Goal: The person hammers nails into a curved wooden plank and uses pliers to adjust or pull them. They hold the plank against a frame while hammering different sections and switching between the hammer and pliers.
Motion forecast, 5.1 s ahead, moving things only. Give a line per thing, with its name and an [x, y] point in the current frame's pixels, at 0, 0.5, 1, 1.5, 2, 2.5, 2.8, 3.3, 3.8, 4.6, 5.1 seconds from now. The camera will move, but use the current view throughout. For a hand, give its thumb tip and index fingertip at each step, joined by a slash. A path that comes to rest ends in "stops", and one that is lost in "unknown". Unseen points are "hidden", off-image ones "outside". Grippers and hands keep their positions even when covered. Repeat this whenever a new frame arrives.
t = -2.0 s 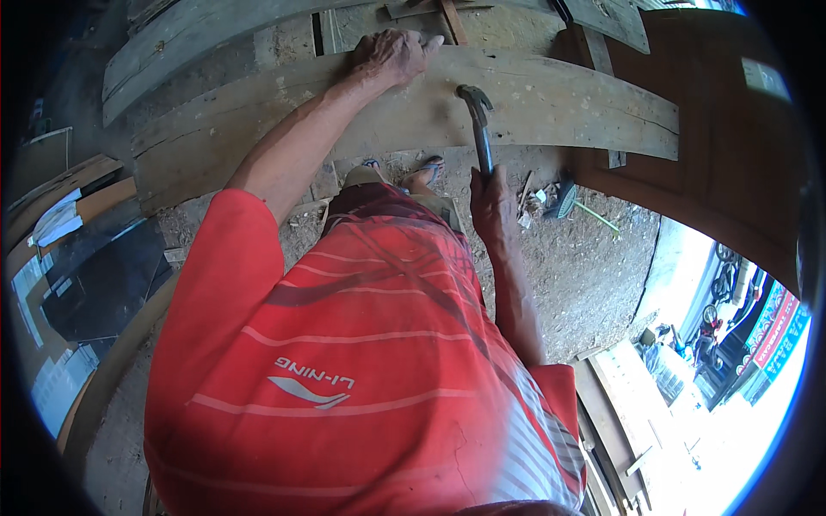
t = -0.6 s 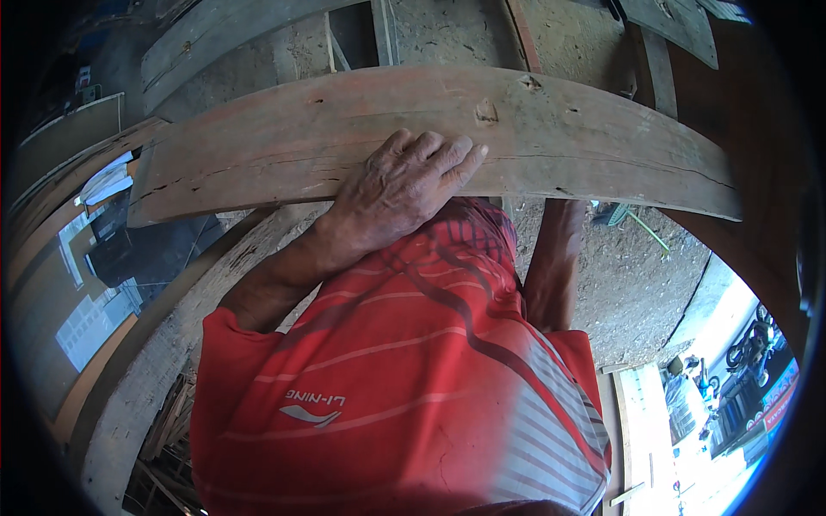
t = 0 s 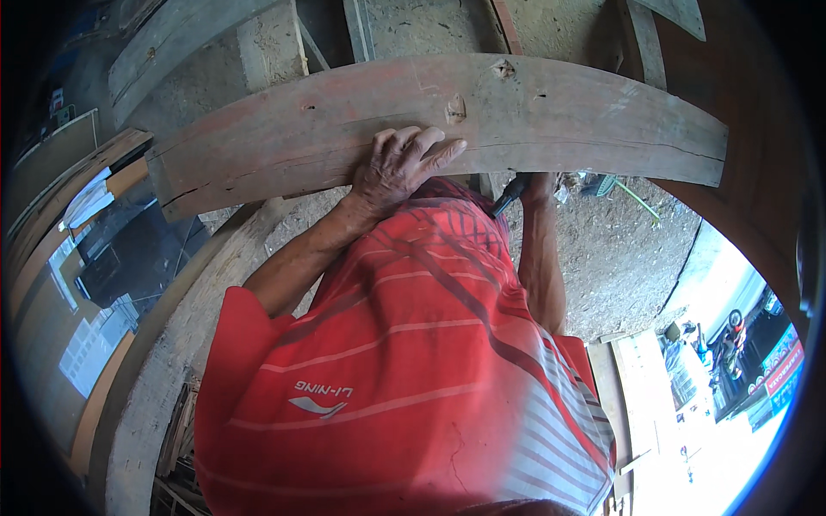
wide weathered wooden plank: [419, 114] [418, 110] [417, 106] [424, 70] [417, 10] [432, 50] [433, 66] [425, 71] stops
claw hammer: [512, 191] [511, 204] [521, 198] [527, 182] [549, 73] [553, 143] [555, 147] [558, 204] [550, 227] [592, 229] [547, 202]
chisel with black and yellow handle: hidden hidden hidden hidden hidden hidden outside outside outside [440, 27] [446, 38]
left hand: [423, 161]/[461, 143] [424, 157]/[452, 125] [410, 159]/[446, 114] [404, 116]/[435, 62] [444, 34]/[389, 1] [438, 19]/[402, 2] [429, 25]/[401, 24] outside unknown
right hand: [544, 143]/[534, 136] [511, 190]/[507, 197] [522, 182]/[517, 189] [528, 170]/[519, 169] [567, 53]/[555, 39] [571, 120]/[561, 111] [571, 124]/[556, 112] [562, 193]/[553, 191] [555, 216]/[545, 214] [564, 238]/[563, 225] [527, 223]/[525, 208]

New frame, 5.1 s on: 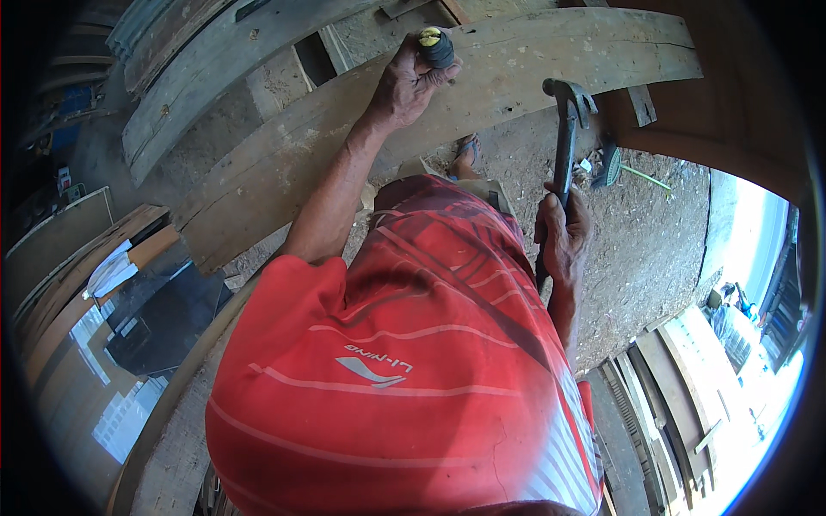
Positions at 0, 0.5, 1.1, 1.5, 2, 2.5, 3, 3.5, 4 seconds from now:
claw hammer: [563, 174] [546, 135] [590, 133] [582, 165] [557, 168] [530, 141] [552, 127] [593, 174] [606, 181]
chisel with black and yellow handle: [438, 52] [462, 66] [448, 50] [424, 49] [456, 74] [459, 81] [470, 71] [552, 179] [568, 188]
left hand: [455, 71]/[446, 39] [466, 87]/[466, 72] [462, 73]/[459, 60] [448, 66]/[446, 57] [462, 90]/[459, 75] [464, 92]/[464, 72] [468, 85]/[467, 70] [532, 186]/[541, 167] [480, 173]/[504, 120]
right hand: [551, 196]/[545, 188] [534, 168]/[546, 158] [563, 160]/[578, 162] [561, 188]/[563, 190] [541, 189]/[549, 192] [532, 169]/[549, 163] [537, 165]/[551, 165] [575, 211]/[571, 184] [563, 187]/[584, 182]

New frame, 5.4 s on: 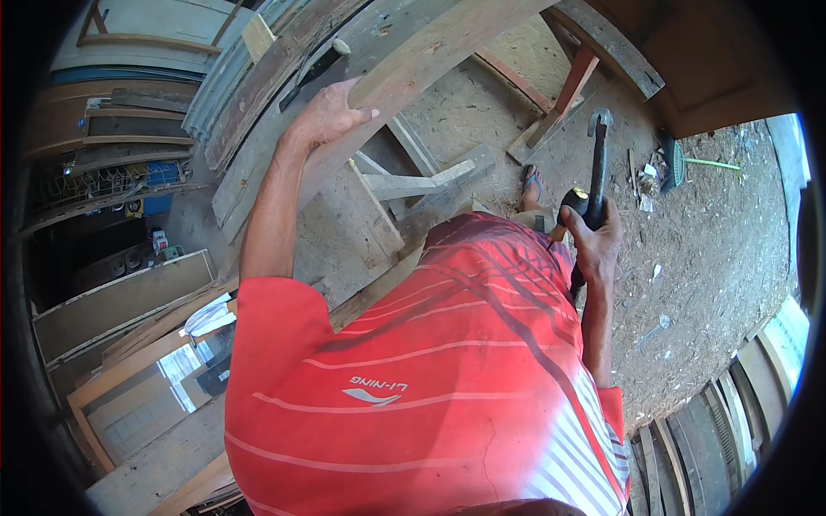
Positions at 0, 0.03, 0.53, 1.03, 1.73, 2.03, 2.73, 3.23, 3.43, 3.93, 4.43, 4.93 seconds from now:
wide weathered wooden plank: [387, 88] [390, 88] [436, 137] [417, 138] [419, 139] [416, 141] [401, 145] [401, 145] [401, 145] [401, 145] [401, 145] [408, 149]
claw hammer: [596, 193] [596, 193] [598, 205] [600, 188] [588, 180] [582, 176] [563, 138] [579, 169] [590, 187] [571, 197] [557, 186] [504, 44]
chisel with black and yellow handle: [572, 210] [572, 210] [573, 220] [570, 212] [553, 207] [547, 205] [512, 170] [488, 151] [489, 142] [496, 132] [490, 151] [344, 140]
left hand: [371, 114]/[369, 83] [374, 116]/[372, 84] [400, 179]/[403, 140] [402, 114]/[395, 112] [430, 124]/[402, 94] [399, 109]/[387, 97] [505, 181]/[509, 147] [491, 162]/[495, 140] [494, 157]/[493, 127] [499, 148]/[498, 116] [495, 163]/[493, 136] [349, 149]/[332, 127]
right hand: [564, 211]/[582, 208] [564, 210]/[582, 207] [566, 219]/[584, 215] [561, 212]/[580, 206] [545, 207]/[565, 196] [537, 206]/[557, 195] [511, 172]/[529, 152] [538, 184]/[548, 195] [538, 194]/[546, 203] [521, 193]/[523, 205] [519, 188]/[525, 202] [480, 56]/[496, 57]

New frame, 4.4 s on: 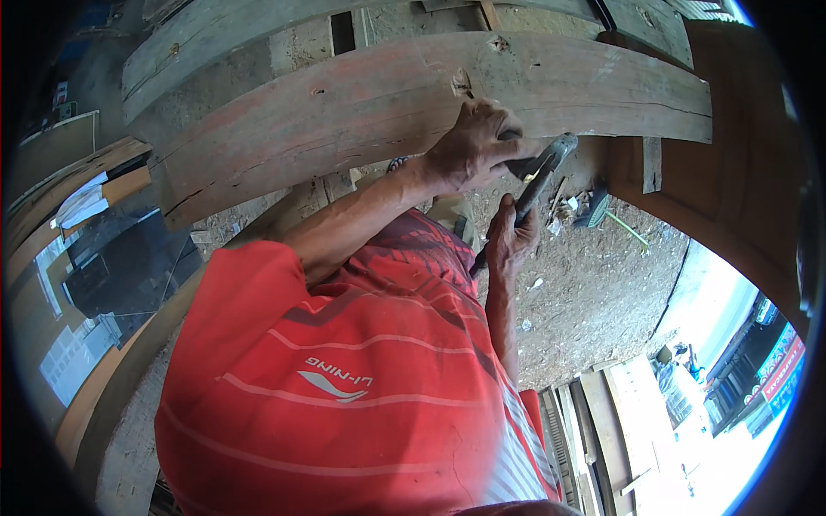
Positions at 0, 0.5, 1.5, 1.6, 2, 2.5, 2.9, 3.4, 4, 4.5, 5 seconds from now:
wide weathered wooden plank: [426, 90] [421, 94] [422, 97] [423, 97] [461, 105] stops
claw hammer: [524, 201] [564, 59] [586, 44] stops
chisel with black and yellow handle: [516, 159] [357, 47] [337, 46] [332, 49] [365, 50] [437, 43] [418, 68] [416, 76] [432, 71] [414, 85] [399, 98]
long black pincer pliers: [603, 14] [603, 14] outside outside [498, 68] [494, 32] [476, 64] [478, 83] [474, 81] [483, 115] [458, 107]
left hand: [506, 167]/[536, 153] [353, 59]/[355, 24] [340, 51]/[326, 35] [344, 46]/[328, 35] [388, 41]/[371, 25] [468, 53]/[453, 47] [451, 63]/[442, 69] [449, 68]/[432, 66] [461, 68]/[422, 50] [391, 101]/[380, 103] [415, 94]/[384, 91]
right hand: [509, 198]/[504, 211] [553, 62]/[561, 71] outside outside [533, 79]/[506, 63] [500, 44]/[482, 13] [510, 50]/[498, 34] [478, 76]/[456, 57] [449, 73]/[400, 39] [500, 42]/[459, 50] [430, 39]/[406, 30]

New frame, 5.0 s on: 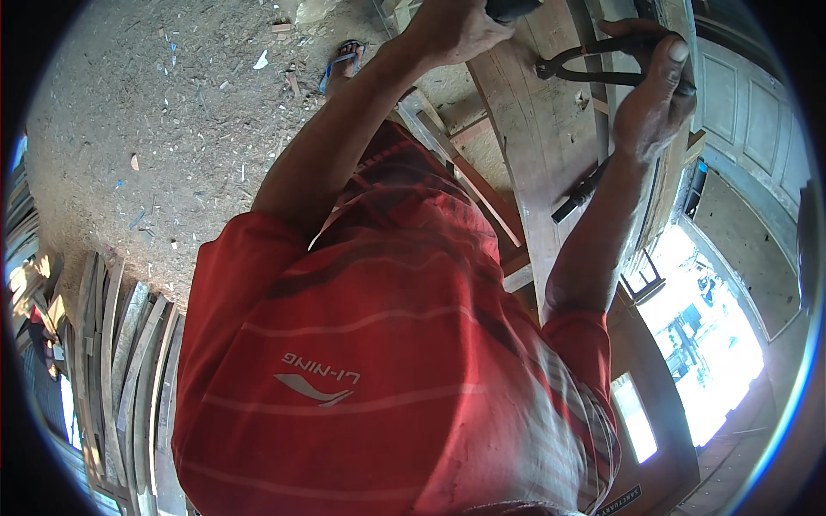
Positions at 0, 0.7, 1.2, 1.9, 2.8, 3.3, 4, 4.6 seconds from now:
chisel with black and yellow handle: [510, 8] [558, 32] [553, 31] [537, 15] [552, 34] stops
long black pincer pliers: [607, 63] [606, 75] [596, 73] [598, 91] [608, 82] [606, 83] [611, 93] [605, 92]
left hand: [519, 24]/outside [569, 62]/[573, 30] [550, 65]/[557, 31] [538, 42]/[539, 10] [553, 63]/[547, 32] [554, 68]/[558, 44] [549, 68]/[554, 43] [546, 70]/[552, 40]
right hand: [683, 49]/[632, 20] [652, 95]/[658, 33] [647, 122]/[614, 42] [700, 179]/[612, 91] [721, 144]/[633, 58] [707, 153]/[613, 37] [696, 156]/[623, 47] [701, 166]/[609, 59]

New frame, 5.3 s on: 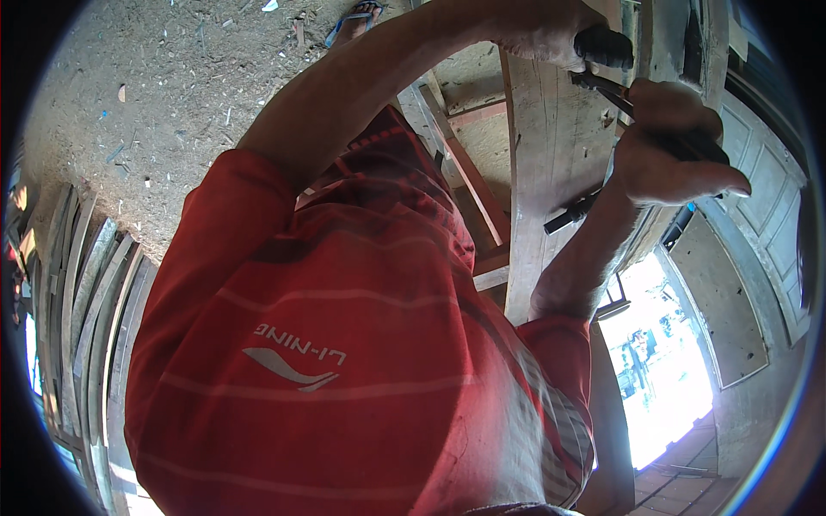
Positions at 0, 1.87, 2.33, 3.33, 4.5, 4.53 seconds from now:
claw hammer: [583, 206] [583, 206] [602, 200] [500, 131] [575, 201] [571, 189]
chisel with black and yellow handle: [600, 46] outside hidden hidden hidden hidden
long black pincer pliers: [635, 108] [653, 182] stops
left hand: [578, 68]/[598, 47] outside [668, 0]/[705, 9] [602, 41]/[580, 5] [617, 47]/[595, 12] [617, 47]/[596, 12]
right hand: [736, 219]/[675, 123] [609, 189]/[612, 201] [585, 200]/[572, 203] [473, 138]/[445, 150] [541, 191]/[514, 188] [539, 188]/[517, 187]

